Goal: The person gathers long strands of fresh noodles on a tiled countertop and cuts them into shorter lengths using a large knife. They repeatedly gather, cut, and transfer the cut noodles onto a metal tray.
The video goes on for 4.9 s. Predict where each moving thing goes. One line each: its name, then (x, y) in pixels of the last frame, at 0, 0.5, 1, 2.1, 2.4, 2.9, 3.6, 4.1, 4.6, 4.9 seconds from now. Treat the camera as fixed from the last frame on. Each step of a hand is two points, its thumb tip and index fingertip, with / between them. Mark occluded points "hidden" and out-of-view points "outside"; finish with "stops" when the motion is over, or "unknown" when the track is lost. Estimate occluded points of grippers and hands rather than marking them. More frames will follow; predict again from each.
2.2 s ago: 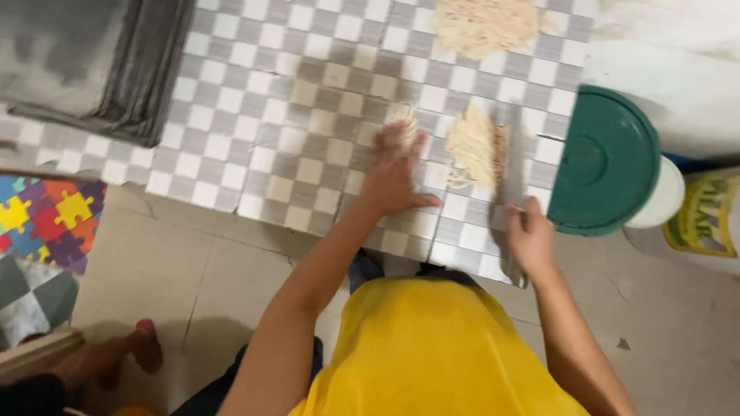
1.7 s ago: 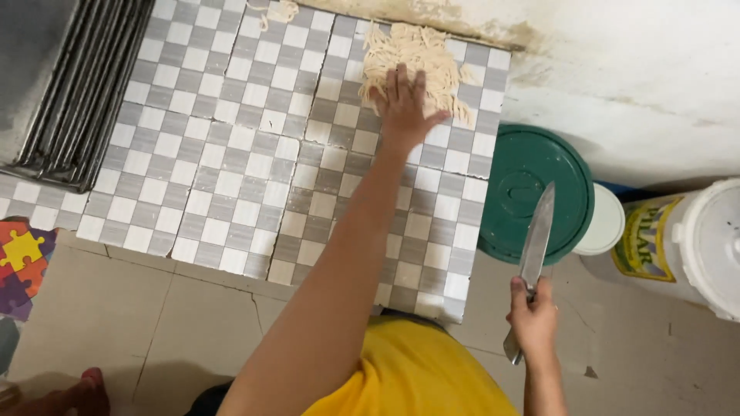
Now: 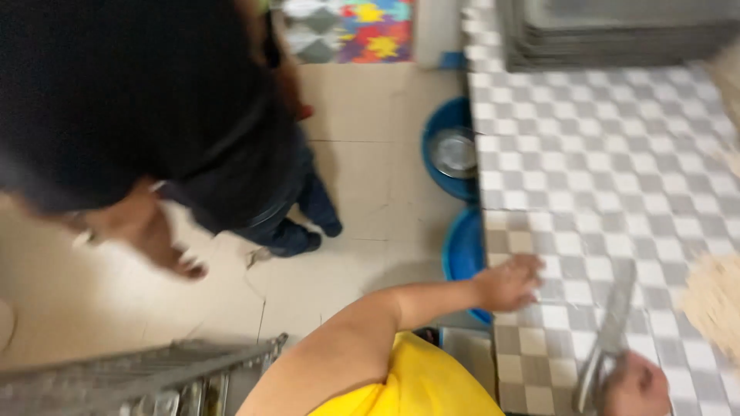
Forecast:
large steel knife: (608, 335) (606, 332) (604, 330) (604, 330) (604, 330) (604, 330) (607, 339) (613, 402) outside outside
left hand: (531, 300)/(539, 283) (342, 348)/(345, 346) outside outside outside outside/(360, 413) (342, 399)/(346, 397) (331, 386)/(330, 383) (383, 345)/(385, 343) (388, 353)/(391, 347)

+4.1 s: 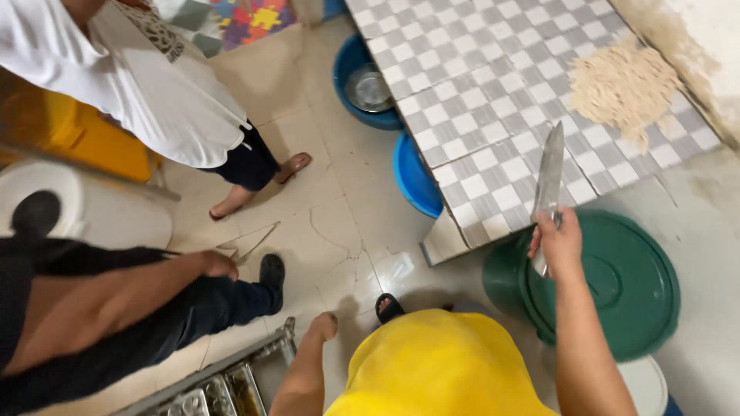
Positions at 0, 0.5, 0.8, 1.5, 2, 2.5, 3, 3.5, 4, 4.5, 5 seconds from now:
large steel knife: (547, 196) (579, 241) (581, 216) (610, 217) (608, 228) (519, 148) (490, 121) (553, 117) (476, 116) (477, 116) (522, 119)
bundle of long noodles: hidden outside outside outside (474, 60) (454, 48) (448, 49) (457, 34) (440, 58) (435, 66) (464, 74)
left hand: (338, 317)/(339, 317) (367, 262)/(369, 261) (373, 264)/(375, 260) (483, 196)/(483, 194) (518, 158)/(531, 123) (494, 91)/(500, 75) (485, 103)/(494, 91) (519, 98)/(530, 104) (451, 110)/(461, 77) (458, 120)/(464, 111) (470, 126)/(488, 89)
right hand: (543, 216)/(548, 212) (572, 255)/(575, 252) (579, 235)/(582, 231) (605, 235)/(607, 231) (602, 240)/(606, 239) (508, 144)/(513, 155) (474, 135)/(480, 138) (537, 123)/(539, 134) (464, 126)/(469, 138) (465, 124)/(472, 131) (513, 119)/(515, 133)

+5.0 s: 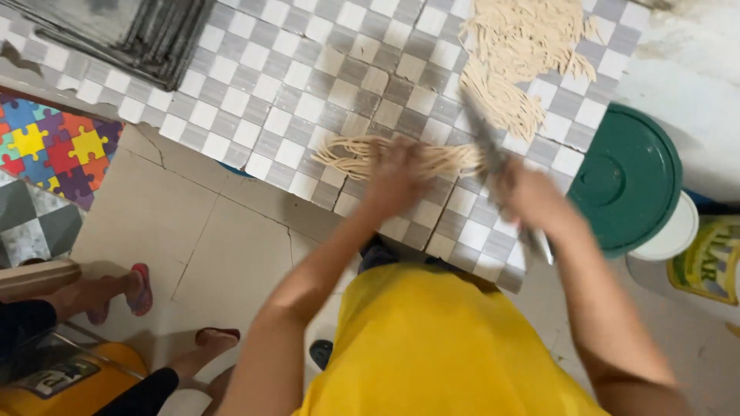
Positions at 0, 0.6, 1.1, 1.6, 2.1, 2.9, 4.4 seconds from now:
large steel knife: (495, 162) (470, 148) (477, 259) (515, 208) (409, 188) (428, 168) (548, 169)
bundle of long noodles: (399, 158) (391, 162) (427, 158) (428, 147) (392, 152) (428, 144) outside
left hand: (437, 187)/(429, 144) (449, 170)/(447, 159) (409, 169)/(401, 132) (387, 155)/(382, 153) (358, 173)/(352, 165) (379, 183)/(360, 152) (482, 50)/(473, 23)
right hand: (494, 180)/(500, 183) (468, 173)/(476, 170) (493, 276)/(490, 276) (510, 230)/(514, 238) (416, 212)/(427, 218) (428, 187)/(439, 189) (553, 197)/(565, 181)

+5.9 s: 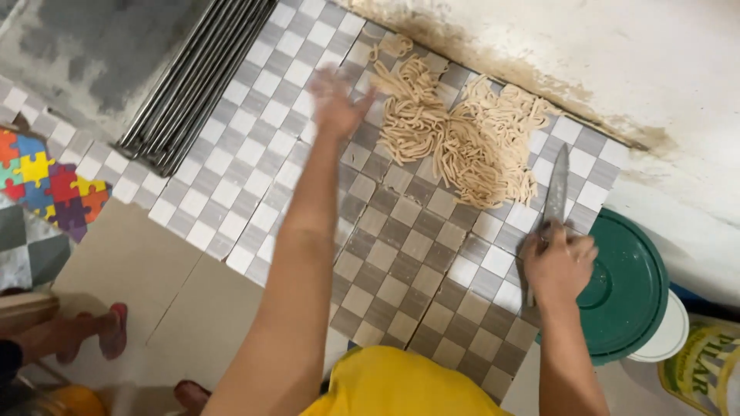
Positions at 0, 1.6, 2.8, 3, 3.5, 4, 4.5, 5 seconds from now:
large heap of cut noodles: (480, 141) (427, 186) (405, 184) (406, 202) (401, 211) (458, 95) (465, 136) (465, 136)
left hand: (376, 90)/(353, 73) (375, 136)/(361, 110) (397, 128)/(403, 118) (406, 142)/(403, 126) (408, 242)/(367, 195) (434, 153)/(422, 121) (331, 187)/(328, 179) (396, 308)/(388, 302)
right hand: (536, 233)/(560, 215) (536, 105)/(547, 109) (416, 145)/(416, 134) (431, 171)/(436, 151) (382, 266)/(413, 224) (452, 137)/(483, 102) (429, 255)/(441, 230) (424, 256)/(438, 237)

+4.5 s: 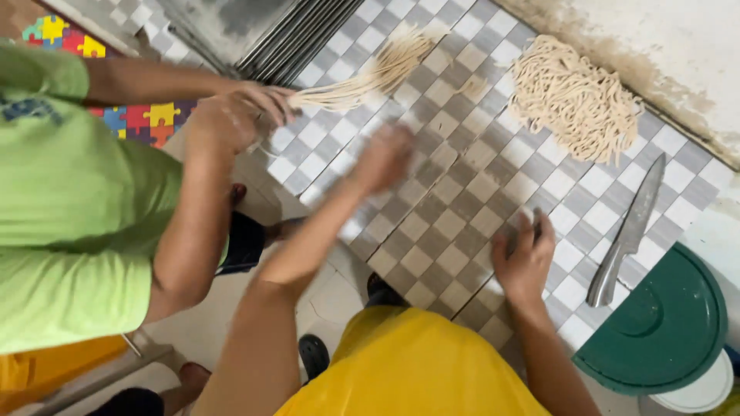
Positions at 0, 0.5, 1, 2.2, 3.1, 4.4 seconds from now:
large steel knife: (630, 229) (630, 229) (630, 229) (507, 278) (489, 300) (555, 341)
bundle of long noodles: (370, 79) (370, 79) (331, 128) (428, 186) (431, 195) (437, 194)
left hand: (416, 151)/(415, 142) (462, 276)/(455, 269) (375, 264)/(368, 267) (474, 255)/(481, 237) (509, 239)/(504, 238) (508, 242)/(509, 243)
right hand: (502, 235)/(522, 212) (498, 234)/(519, 217) (353, 215)/(371, 191) (490, 297)/(497, 296) (488, 324)/(497, 323) (541, 373)/(552, 346)

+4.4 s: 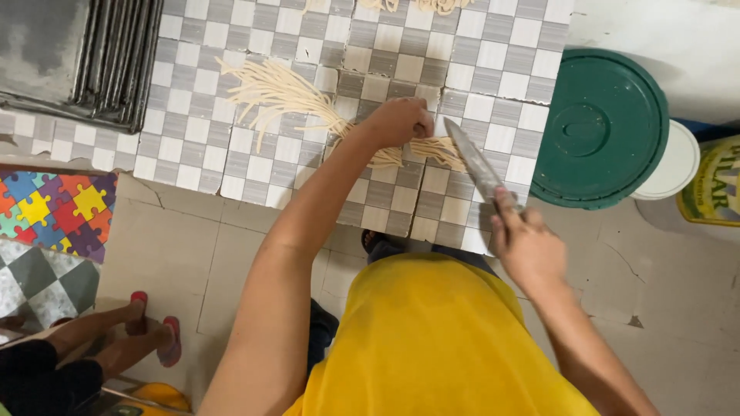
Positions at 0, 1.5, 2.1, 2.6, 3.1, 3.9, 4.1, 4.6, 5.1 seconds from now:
large steel knife: (490, 187) (464, 177) (524, 150) (463, 187) (481, 137) (496, 145) (537, 127) (577, 97) (465, 98)
bundle of long noodles: (335, 121) (311, 115) (397, 163) (387, 157) (396, 153) (363, 170) (436, 148) (454, 17) hidden
left hand: (421, 129)/(424, 130) (379, 170)/(380, 131) (472, 199)/(461, 146) (440, 171)/(433, 151) (433, 181)/(417, 118) (390, 198)/(359, 145) (443, 200)/(423, 141) (507, 12)/outside (374, 148)/(357, 136)
right hand: (492, 221)/(493, 194) (473, 198)/(474, 194) (525, 174)/(528, 172) (476, 221)/(482, 215) (478, 150)/(489, 152) (490, 168)/(497, 168) (531, 148)/(546, 150) (567, 125)/(571, 124) (487, 113)/(482, 108)

